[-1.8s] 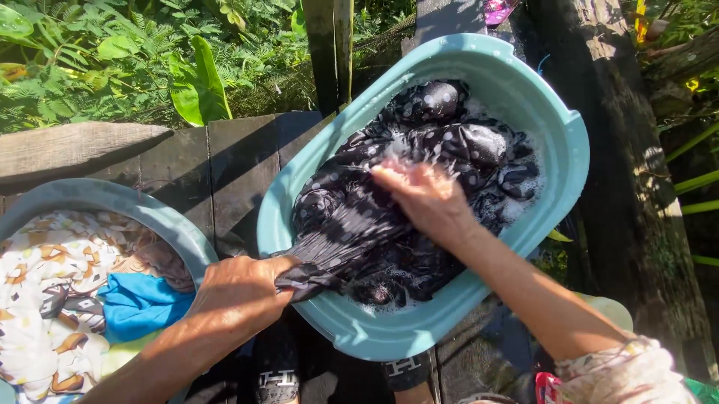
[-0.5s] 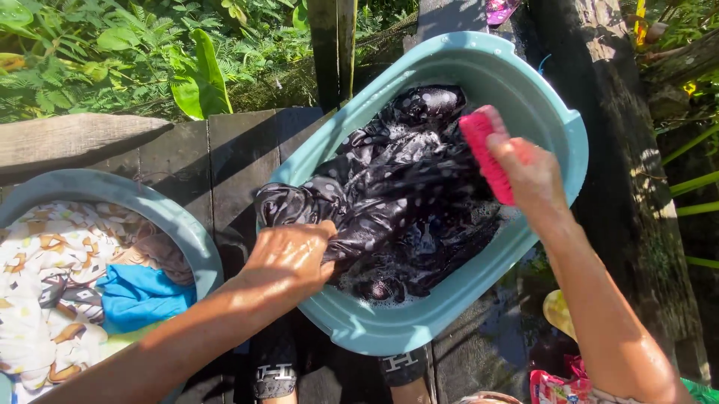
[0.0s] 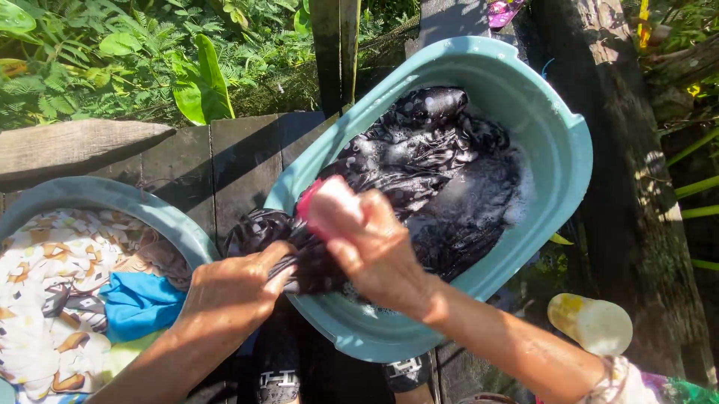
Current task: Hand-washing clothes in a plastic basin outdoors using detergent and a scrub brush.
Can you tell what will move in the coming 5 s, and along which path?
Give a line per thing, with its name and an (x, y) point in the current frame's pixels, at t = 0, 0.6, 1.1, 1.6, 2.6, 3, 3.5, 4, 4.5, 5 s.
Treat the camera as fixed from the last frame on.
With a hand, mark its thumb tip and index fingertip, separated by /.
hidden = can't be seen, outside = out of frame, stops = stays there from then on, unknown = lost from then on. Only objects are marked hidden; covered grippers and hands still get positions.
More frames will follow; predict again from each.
black polka-dot garment: (393, 191) (403, 185) (403, 188) (399, 194) (403, 193) (375, 209) (376, 206) (388, 201) (387, 191) (391, 193)
pink scrub brush: (329, 209) (336, 202) (327, 215) (337, 202) (344, 195) (441, 132) (452, 124) (477, 143) (429, 191) (453, 182)
left hand: (285, 280)/(284, 250) (293, 255)/(299, 244) (289, 279)/(291, 273) (290, 280)/(288, 284) (299, 279)/(297, 282) (303, 286)/(303, 287) (308, 290)/(309, 287) (318, 222)/(324, 224) (372, 263)/(379, 211) (372, 219)/(354, 182)
right hand: (361, 218)/(350, 181) (350, 219)/(340, 180) (354, 221)/(350, 201) (366, 219)/(347, 188) (363, 207)/(354, 176) (429, 155)/(429, 123) (441, 147)/(433, 120) (472, 139)/(476, 111) (424, 210)/(446, 187) (435, 185)/(448, 178)

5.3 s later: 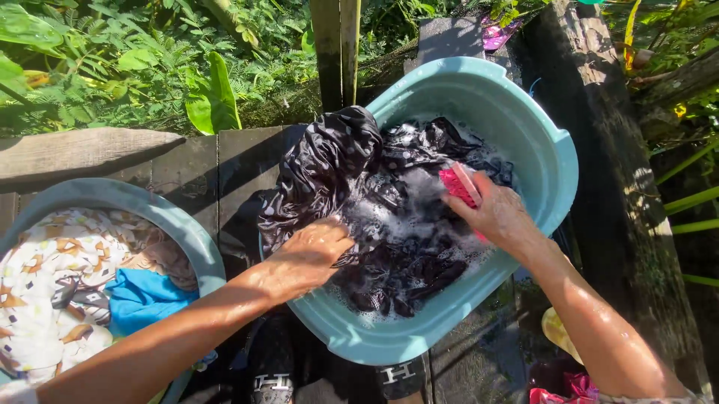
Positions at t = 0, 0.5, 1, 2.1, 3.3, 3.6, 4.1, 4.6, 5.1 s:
black polka-dot garment: (376, 208) (380, 195) (409, 197) (382, 214) (362, 217) (360, 227) (369, 222) (373, 223) (376, 218)
pink scrub brush: (462, 191) (588, 148) (675, 164) (413, 151) (380, 171) (361, 176) (385, 167) (397, 168) (404, 171)
left hand: (339, 270)/(351, 246) (364, 269)/(343, 243) (362, 259)/(354, 263) (293, 287)/(287, 295) (276, 278)/(261, 290) (309, 274)/(284, 254) (300, 277)/(287, 250) stops
right hand: (443, 205)/(467, 190) (553, 150)/(597, 110) (697, 158)/(674, 165) (401, 169)/(414, 151) (382, 194)/(366, 176) (366, 200)/(355, 172) (384, 188)/(382, 159) (391, 192)/(383, 165) (397, 191)/(394, 169)

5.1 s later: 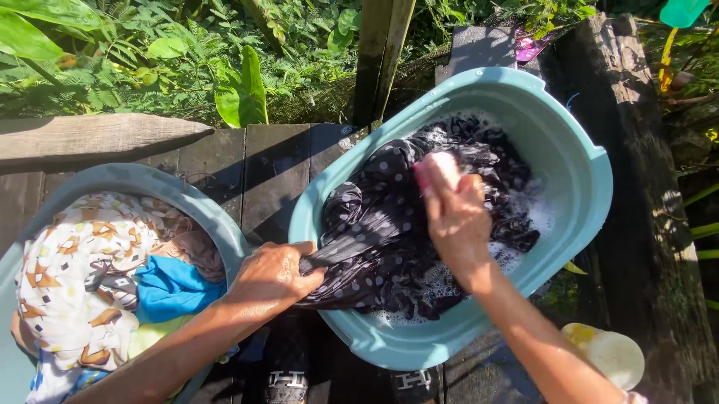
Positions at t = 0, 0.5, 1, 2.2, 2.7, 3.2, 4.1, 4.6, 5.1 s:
black polka-dot garment: (404, 219) (414, 213) (426, 214) (435, 200) (384, 224) (397, 230) (420, 215) stops
pink scrub brush: (437, 174) (492, 167) (486, 160) (360, 222) (396, 194) (425, 190) (494, 161) (486, 162) (493, 166)
left hand: (322, 272)/(311, 248) (344, 248)/(342, 210) (420, 221)/(424, 175) (334, 270)/(318, 281) (322, 282)/(314, 287) (319, 296)/(319, 284) (312, 293)/(323, 275) (313, 296)/(328, 275) (319, 291)/(317, 280)
right hand: (428, 193)/(427, 171) (497, 160)/(500, 144) (488, 168)/(503, 180) (376, 232)/(371, 199) (397, 216)/(394, 189) (426, 203)/(427, 178) (476, 175)/(472, 154) (472, 177)/(467, 160) (476, 183)/(469, 163)

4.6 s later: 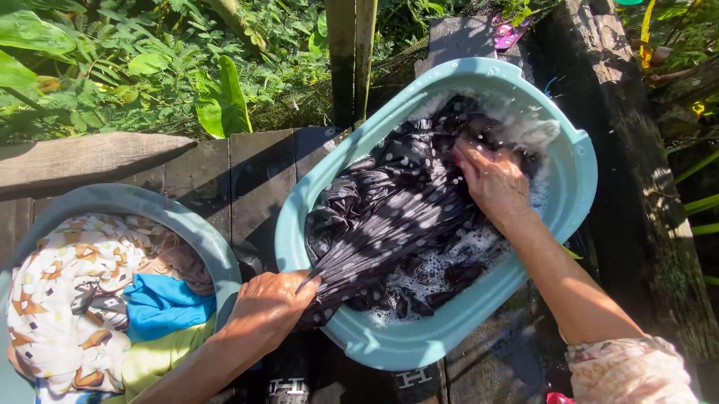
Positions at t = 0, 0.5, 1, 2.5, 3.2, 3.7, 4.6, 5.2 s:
black polka-dot garment: (404, 213) (401, 214) (402, 209) (412, 189) (413, 207) (394, 209) (384, 216) (380, 217)
pink scrub brush: (464, 153) (471, 156) (472, 152) hidden (493, 193) (427, 141) (451, 138) (454, 138)
left hand: (302, 300)/(315, 278) (308, 294)/(306, 284) (313, 283)/(304, 288) (394, 226)/(405, 208) (388, 328)/(384, 312) (317, 248)/(314, 213) (278, 294)/(296, 280) (244, 265)/(274, 274)
right hand: (451, 169)/(445, 152) (456, 174)/(448, 155) (463, 167)/(464, 149) (432, 178)/(446, 155) (488, 214)/(502, 193) (421, 157)/(443, 109) (435, 157)/(422, 134) (446, 153)/(442, 125)

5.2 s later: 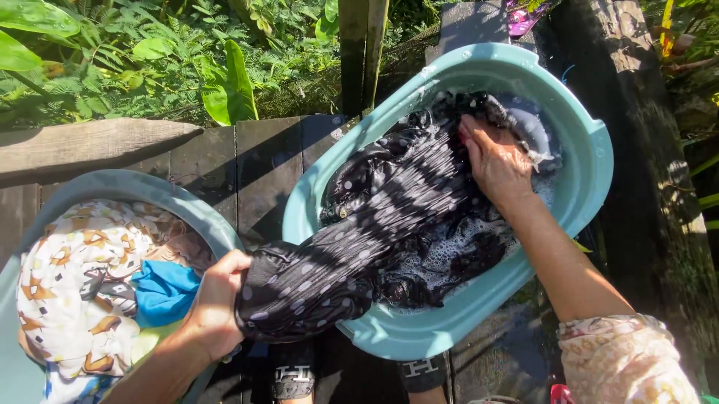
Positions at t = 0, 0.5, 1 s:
left hand: (257, 258)/(286, 268) (298, 278)/(294, 283) (305, 275)/(296, 276)

